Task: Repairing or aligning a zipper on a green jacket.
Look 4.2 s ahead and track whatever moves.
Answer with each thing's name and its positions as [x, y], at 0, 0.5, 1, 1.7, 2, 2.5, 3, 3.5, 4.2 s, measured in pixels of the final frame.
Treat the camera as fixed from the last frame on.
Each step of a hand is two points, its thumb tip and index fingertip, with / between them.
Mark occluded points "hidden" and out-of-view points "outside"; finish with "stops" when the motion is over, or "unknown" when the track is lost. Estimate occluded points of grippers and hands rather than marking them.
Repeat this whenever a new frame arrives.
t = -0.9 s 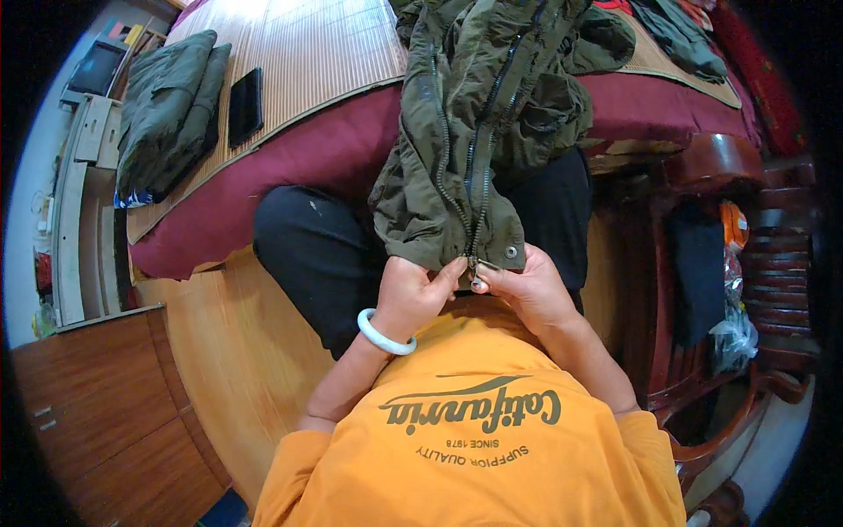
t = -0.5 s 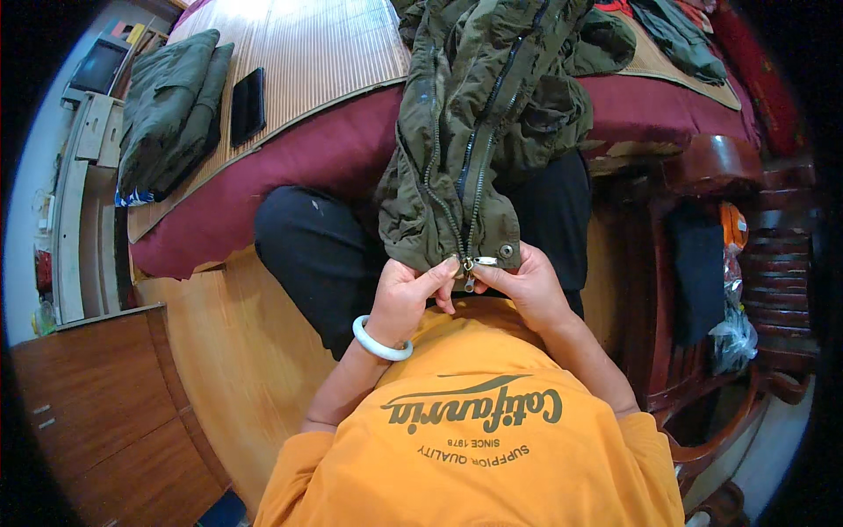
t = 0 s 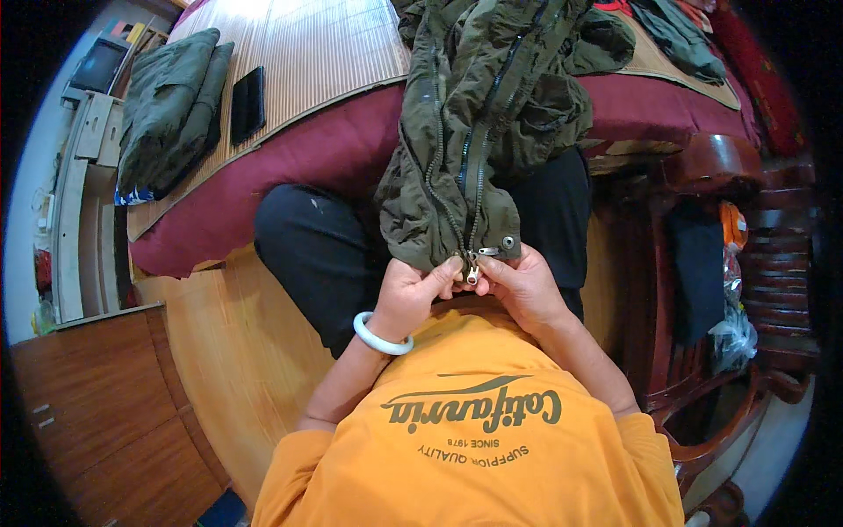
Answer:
olive green zippered jacket: [487, 112] [487, 110] [489, 110] [492, 107] [490, 106] [492, 101] [491, 94] [482, 94] [474, 90]
left hand: [456, 265]/[461, 265] [451, 265]/[457, 276] [449, 272]/[448, 284] [440, 260]/[451, 253] [442, 269]/[450, 272] [421, 264]/[428, 275] [409, 255]/[421, 253] [417, 263]/[424, 236] [406, 259]/[420, 259]
right hand: [483, 260]/[481, 256] [482, 258]/[474, 260] [483, 235]/[467, 256] [477, 228]/[458, 234] [480, 238]/[468, 255] [480, 271]/[488, 243] [452, 239]/[456, 231] [438, 228]/[454, 224] [445, 264]/[454, 249]

